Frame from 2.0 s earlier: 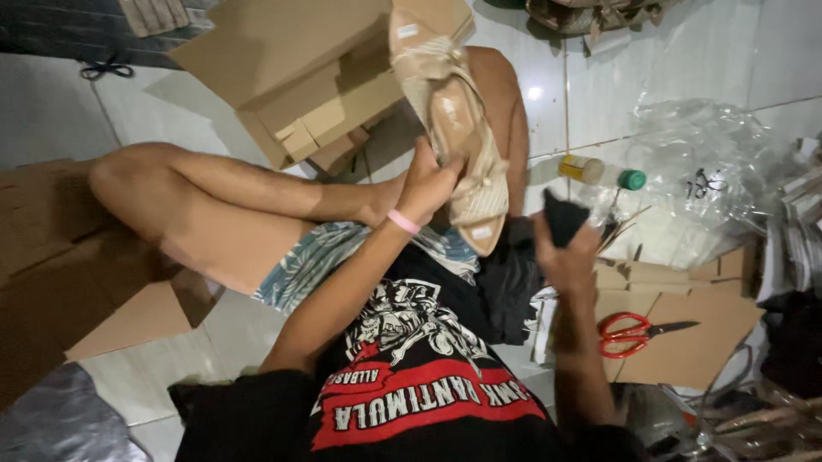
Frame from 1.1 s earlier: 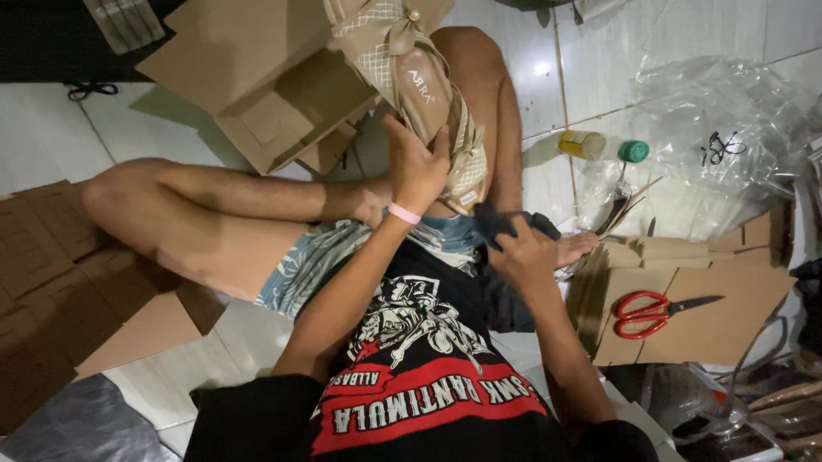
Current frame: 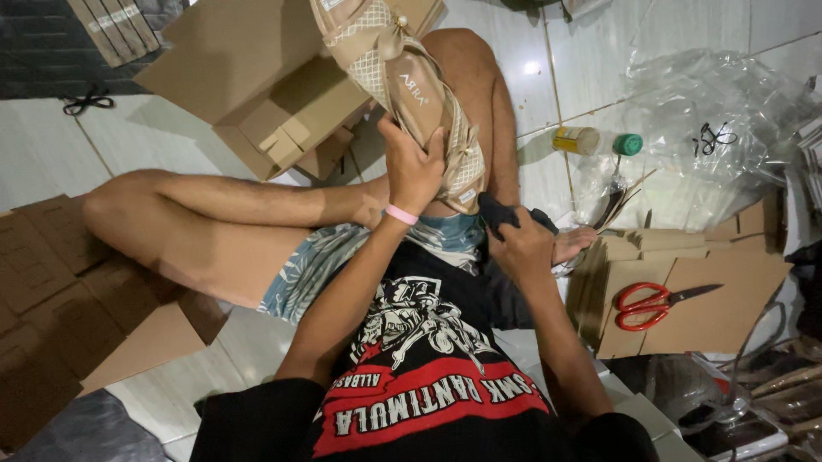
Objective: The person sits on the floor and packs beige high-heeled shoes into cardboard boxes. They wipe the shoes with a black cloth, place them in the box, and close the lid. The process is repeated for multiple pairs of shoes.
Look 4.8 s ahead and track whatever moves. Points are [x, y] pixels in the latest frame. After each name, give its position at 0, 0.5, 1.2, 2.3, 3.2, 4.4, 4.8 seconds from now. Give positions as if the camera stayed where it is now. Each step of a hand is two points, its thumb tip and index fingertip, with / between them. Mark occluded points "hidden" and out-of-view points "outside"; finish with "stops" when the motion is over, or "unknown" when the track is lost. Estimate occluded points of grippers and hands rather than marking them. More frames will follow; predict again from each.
beige sandal with bow: [372, 54] [368, 59] [335, 98] [321, 73] hidden hidden hidden
beige sandal with bow: [450, 144] [446, 145] [442, 171] [530, 88] [330, 70] [302, 79] [304, 66]
cardboard shoe box: [276, 90] [276, 90] [276, 90] [276, 90] [276, 90] [229, 43] [224, 31]
black cloth: [511, 257] [512, 266] [501, 252] [454, 280] stops
left hand: [439, 131]/[398, 109] [433, 130]/[396, 109] [426, 182]/[431, 171] [352, 113]/[345, 91] [279, 114]/[282, 77] [237, 113]/[196, 66] [243, 106]/[209, 57]
right hand: [484, 235]/[495, 238] [485, 241]/[501, 240] [515, 229]/[532, 181] [558, 140]/[556, 116] [407, 63]/[368, 33] [388, 45]/outside [392, 54]/[354, 4]

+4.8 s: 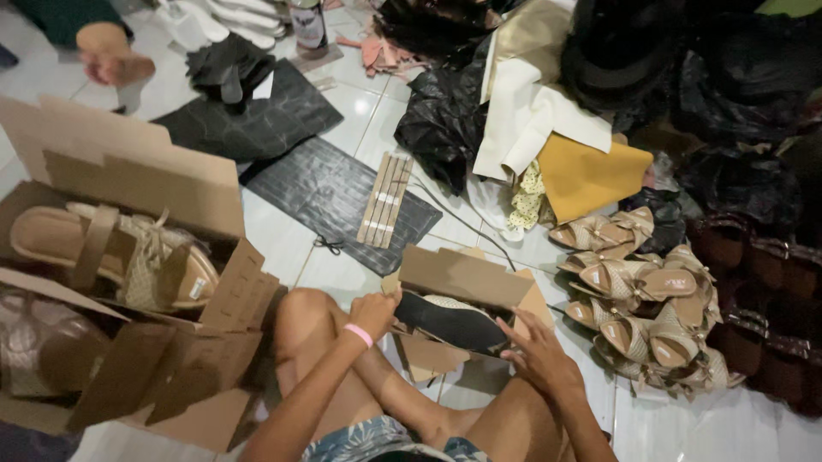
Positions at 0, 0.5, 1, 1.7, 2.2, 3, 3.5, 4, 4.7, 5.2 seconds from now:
beige sandal with bow: [450, 323] [447, 322] [444, 327] [411, 327] hidden hidden hidden hidden hidden hidden
cardboard shoe box: [457, 303] [458, 304] [455, 311] [436, 330] [459, 329] [447, 324] [443, 321] [446, 318] [447, 316] [419, 320]
left hand: [397, 317]/[403, 284] [406, 332]/[403, 287] [413, 337]/[405, 290] [412, 335]/[388, 284] [429, 349]/[437, 335] [418, 351]/[428, 336] [407, 346]/[425, 335] [413, 353]/[424, 337] [419, 346]/[428, 331] [411, 357]/[418, 331]
right hand: [503, 352]/[498, 315] [501, 352]/[494, 320] [484, 340]/[488, 310] [443, 335]/[432, 306] [479, 363]/[453, 334] [483, 368]/[463, 338] [484, 371]/[460, 342] [488, 370]/[462, 343] [484, 356]/[457, 328] [447, 350]/[450, 283]

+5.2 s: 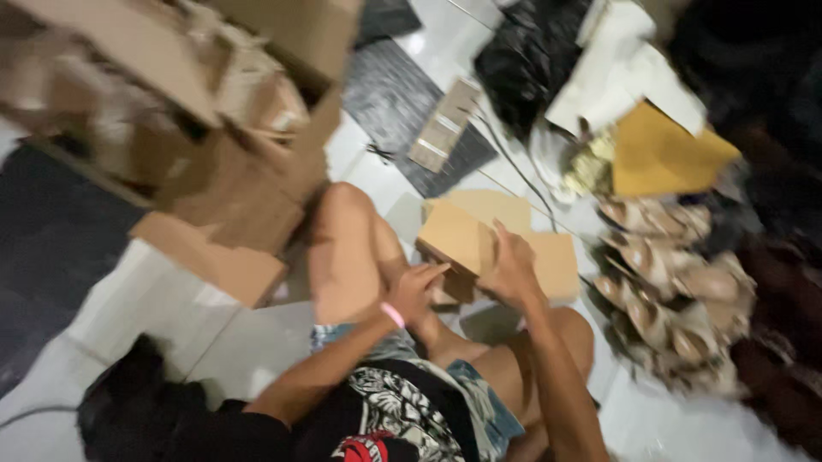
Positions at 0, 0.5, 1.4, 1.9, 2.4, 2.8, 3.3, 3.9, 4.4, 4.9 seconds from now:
cardboard shoe box: [460, 244] [299, 334] [175, 302] stops
cardboard shoe box: [550, 264] [550, 264] [550, 264] [509, 260] [471, 270] [474, 269] [470, 271] [473, 271] [466, 237] [483, 242]
left hand: [441, 277]/[454, 255] [259, 354]/[244, 327] [342, 293]/[347, 266] [465, 293]/[488, 287] [455, 249]/[470, 228] [449, 255]/[457, 255] [460, 254]/[463, 242] [470, 237]/[469, 226] [462, 185]/[457, 197] [394, 227]/[393, 221]
right hand: [475, 282]/[498, 219] [403, 329]/[400, 288] [463, 298]/[463, 289] [469, 320]/[473, 305] [493, 271]/[511, 269] [534, 302]/[543, 288] [516, 296]/[517, 293] [523, 283]/[542, 272] [510, 294]/[522, 264] [550, 283]/[570, 278]

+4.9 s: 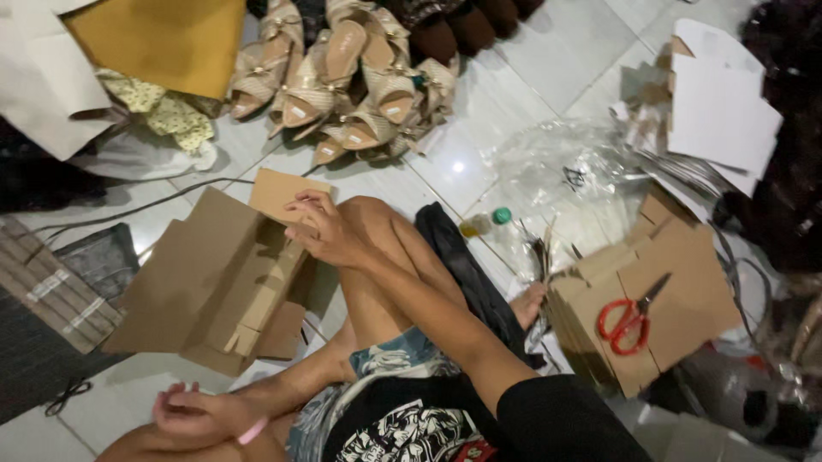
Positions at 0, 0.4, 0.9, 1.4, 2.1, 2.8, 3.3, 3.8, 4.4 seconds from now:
cardboard shoe box: [225, 280] [227, 281] [227, 274] [222, 279] [211, 271] [68, 410] stops
beige sandal with bow: hidden hidden hidden [334, 7] outside [229, 279] [201, 369] [209, 374] [250, 265]
beige sandal with bow: [321, 80] [321, 80] [319, 67] [371, 53] [355, 24] [339, 258] [345, 316] [355, 315] [360, 299]
left hand: [168, 399]/[163, 393] [201, 386]/[187, 384] [239, 344]/[226, 348] [241, 349]/[227, 353] [235, 338]/[225, 342] [293, 275]/[265, 257] [259, 362]/[193, 322] [274, 377]/[199, 325] [286, 338]/[225, 311]
right hand: [284, 232]/[284, 205] [290, 171]/[293, 162] [277, 76]/[279, 90] [371, 64]/[372, 57] [343, 15]/[342, 10] [382, 255]/[374, 242] [396, 286]/[388, 287] [404, 292]/[396, 292] [388, 305]/[381, 325]

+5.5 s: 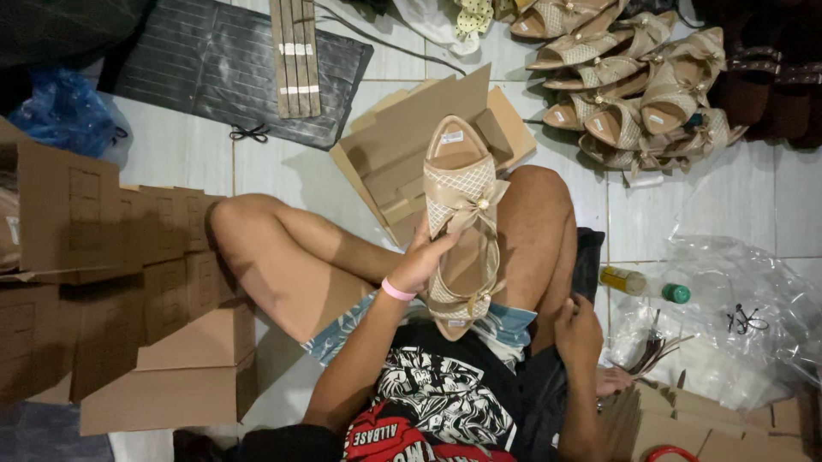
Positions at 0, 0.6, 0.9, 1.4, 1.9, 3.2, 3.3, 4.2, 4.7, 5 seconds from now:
black cloth: [559, 359] [548, 357] [560, 334] [592, 347] [629, 376] [614, 335] [606, 342] [588, 330] [554, 338] [556, 335]
beige sandal with bow: [460, 186] [473, 190] [476, 182] [491, 170] [497, 183] [519, 256] [505, 229] [489, 173] stops
beige sandal with bow: [460, 280] [459, 293] [459, 295] [472, 285] [477, 291] [442, 348] [451, 335] [492, 268] stops
small bottle with green cap: [643, 285] [643, 285] [643, 285] [643, 285] [643, 285] [653, 303] [662, 305] [645, 268] stops
left hand: [455, 236]/[449, 198] [461, 244]/[456, 199] [465, 234]/[463, 198] [480, 210]/[481, 180] [491, 215]/[489, 185] [479, 286]/[492, 248] [479, 264]/[480, 234] [502, 213]/[485, 179] stops
right hand: [566, 300]/[577, 294] [583, 296]/[577, 292] [602, 332]/[583, 333] [660, 387]/[697, 385] [752, 421]/[764, 410] [697, 316]/[718, 342] [710, 333]/[697, 343] [600, 327]/[611, 332] [508, 355]/[512, 351] [516, 353]/[518, 344]

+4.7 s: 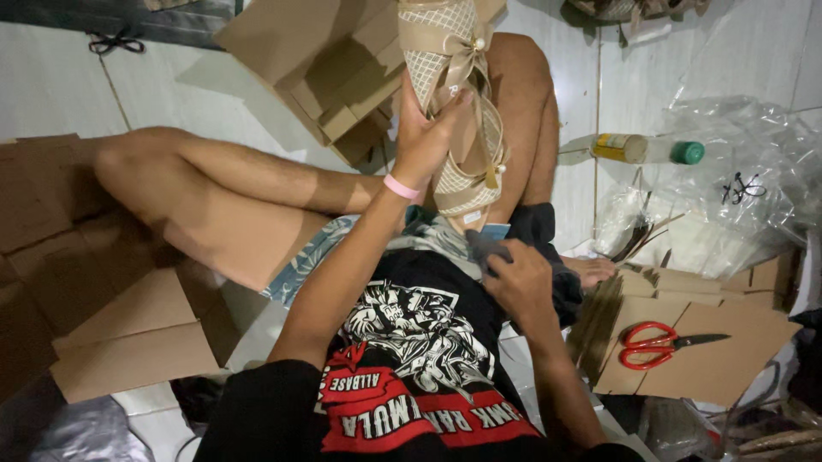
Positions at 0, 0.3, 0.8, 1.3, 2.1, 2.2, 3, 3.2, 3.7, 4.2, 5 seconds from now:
black cloth: [527, 263] [529, 259] [531, 258] [534, 258] [438, 331] stops
cardboard shoe box: [321, 62] [321, 62] [321, 62] [321, 62] [321, 62] [321, 62] [321, 62] [321, 62] [316, 14] [320, 4] [277, 8]
beige sandal with bow: [443, 49] [439, 47] [429, 47] [419, 53] [369, 52] [370, 52] [368, 44] [365, 51] hidden hidden hidden
beige sandal with bow: [467, 169] [469, 172] [465, 168] [462, 171] [490, 131] [488, 114] outside [501, 9] [396, 22] [385, 28] [328, 43]
left hand: [470, 95]/[440, 54] [465, 95]/[439, 59] [458, 99]/[429, 61] [449, 103]/[420, 63] [412, 92]/[429, 69] [415, 91]/[429, 65] [362, 85]/[362, 48] [370, 52]/[346, 15] [352, 99]/[343, 55] [331, 84]/[331, 66] [270, 100]/[232, 40]
right hand: [490, 260]/[493, 257] [498, 257]/[499, 248] [495, 266]/[498, 256] [504, 258]/[509, 253] [551, 174]/[571, 132] [542, 152]/[536, 116] outside [590, 9]/outside outside [435, 0]/outside [429, 49]/outside

